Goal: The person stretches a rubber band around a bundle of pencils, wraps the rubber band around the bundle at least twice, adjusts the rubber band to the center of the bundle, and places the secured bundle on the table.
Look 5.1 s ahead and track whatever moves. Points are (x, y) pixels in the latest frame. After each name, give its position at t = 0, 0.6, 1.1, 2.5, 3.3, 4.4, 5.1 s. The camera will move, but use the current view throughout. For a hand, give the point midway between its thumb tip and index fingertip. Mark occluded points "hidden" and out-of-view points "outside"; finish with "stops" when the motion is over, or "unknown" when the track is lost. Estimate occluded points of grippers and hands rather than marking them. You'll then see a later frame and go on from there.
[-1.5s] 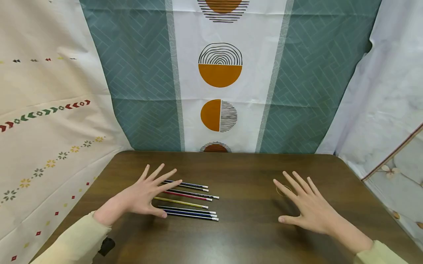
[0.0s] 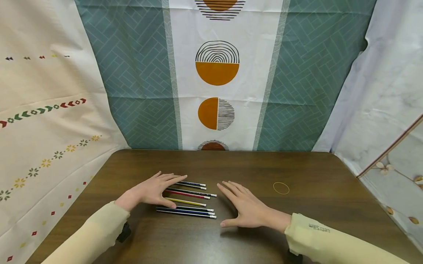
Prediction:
bundle of pencils: (184, 199) (185, 200) (189, 199) (200, 192) stops
left hand: (179, 192) (178, 197) (181, 198) (192, 190) (183, 186) (187, 187) (187, 190)

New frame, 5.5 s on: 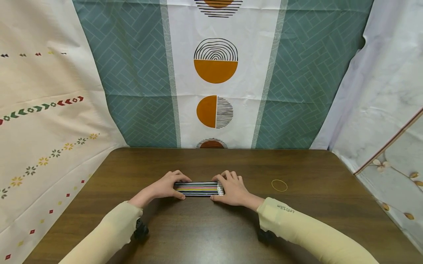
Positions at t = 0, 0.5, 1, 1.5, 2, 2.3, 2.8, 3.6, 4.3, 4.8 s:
bundle of pencils: (198, 189) (198, 189) (197, 190) (197, 189) (196, 189) (196, 188) (196, 188) (194, 187) (200, 187) (206, 183)
left hand: (186, 191) (185, 191) (186, 191) (186, 191) (184, 194) (184, 194) (183, 195) (189, 197) (193, 200) (207, 189)
right hand: (209, 189) (209, 190) (210, 192) (211, 191) (211, 190) (211, 190) (210, 187) (206, 184) (209, 184) (215, 180)

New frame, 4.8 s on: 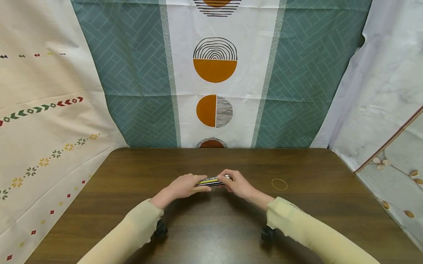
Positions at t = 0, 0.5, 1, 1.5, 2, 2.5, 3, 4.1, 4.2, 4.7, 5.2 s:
bundle of pencils: (206, 183) (211, 183) (214, 182) (218, 180) (216, 181) (216, 182) (217, 181) (217, 184) stops
left hand: (207, 189) (213, 188) (216, 187) (219, 184) (219, 187) (218, 187) (219, 187) (219, 190) stops
right hand: (215, 180) (221, 176) (225, 172) (228, 167) (228, 168) (231, 170) (231, 171) (227, 179) stops

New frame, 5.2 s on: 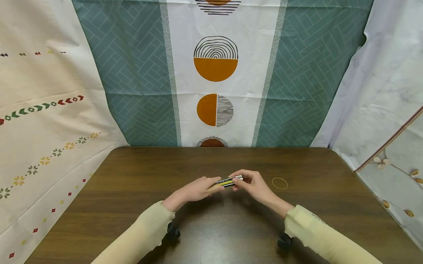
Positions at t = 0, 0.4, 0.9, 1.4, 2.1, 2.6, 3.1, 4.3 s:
bundle of pencils: (219, 184) (219, 182) (218, 184) (218, 184) (220, 181) (220, 180) (214, 177) (214, 177)
left hand: (220, 190) (222, 188) (223, 188) (222, 189) (222, 187) (223, 185) (219, 180) (219, 180)
right hand: (229, 180) (231, 177) (231, 178) (231, 179) (232, 170) (241, 169) (274, 174) (271, 182)

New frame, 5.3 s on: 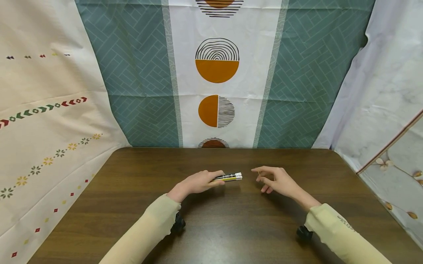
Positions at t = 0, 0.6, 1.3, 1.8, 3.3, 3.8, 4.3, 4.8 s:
bundle of pencils: (217, 179) (222, 181) (220, 165) (217, 174) (228, 197) (218, 177) stops
yellow rubber band: (259, 177) (236, 179) (230, 172) (228, 178) (240, 187) (234, 159) (237, 167) (236, 170)
left hand: (222, 184) (227, 186) (225, 165) (225, 165) (235, 201) (225, 167) (225, 171) (227, 177)
right hand: (254, 176) (232, 179) (226, 188) (221, 182) (229, 170) (237, 156) (231, 165) (230, 170)

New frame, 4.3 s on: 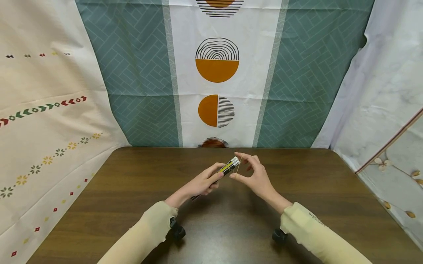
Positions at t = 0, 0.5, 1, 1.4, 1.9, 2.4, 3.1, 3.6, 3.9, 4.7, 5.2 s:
bundle of pencils: (216, 178) (219, 177) (220, 178) (220, 180) (220, 180) (220, 183) (221, 184) (222, 183) (223, 182) (228, 181) (227, 182)
yellow rubber band: (237, 166) (236, 170) (234, 176) (234, 178) (235, 179) (233, 182) (232, 183) (229, 184) (232, 181) (238, 181) (236, 182)
left hand: (225, 170) (226, 176) (228, 180) (228, 183) (227, 185) (227, 187) (228, 189) (227, 189) (226, 188) (220, 185) (220, 187)
right hand: (231, 165) (230, 169) (235, 178) (235, 180) (234, 181) (233, 183) (229, 185) (227, 184) (229, 182) (238, 182) (235, 183)

